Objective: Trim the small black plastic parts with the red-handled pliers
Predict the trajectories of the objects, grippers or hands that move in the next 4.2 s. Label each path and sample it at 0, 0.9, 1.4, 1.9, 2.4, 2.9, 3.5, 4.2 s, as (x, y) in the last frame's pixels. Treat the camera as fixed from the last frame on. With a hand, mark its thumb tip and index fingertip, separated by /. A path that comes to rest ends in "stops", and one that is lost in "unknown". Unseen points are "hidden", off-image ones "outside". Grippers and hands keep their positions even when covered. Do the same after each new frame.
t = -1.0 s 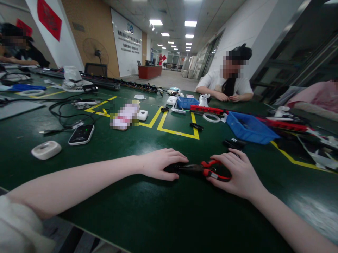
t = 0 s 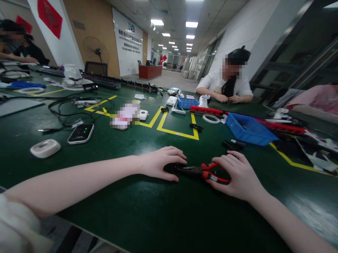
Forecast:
left hand: (177, 181)/(189, 167) (177, 180)/(180, 171) (177, 179)/(179, 170) (176, 178)/(182, 168) (175, 169)/(185, 164) (174, 166)/(183, 165) stops

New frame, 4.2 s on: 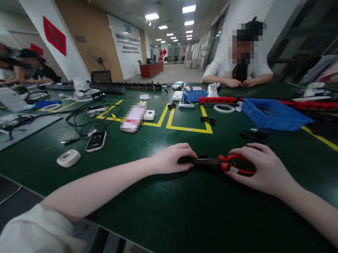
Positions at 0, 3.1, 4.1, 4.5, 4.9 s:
red-handled pliers: (222, 163) (228, 165) (224, 164) (225, 165) (224, 167)
small black plastic part: (189, 161) (204, 167) (192, 164) stops
left hand: (191, 165)/(198, 161) (189, 153)/(192, 136) (198, 170)/(197, 166) stops
right hand: (227, 169)/(228, 154) (232, 174)/(239, 154) (230, 173)/(230, 153) stops

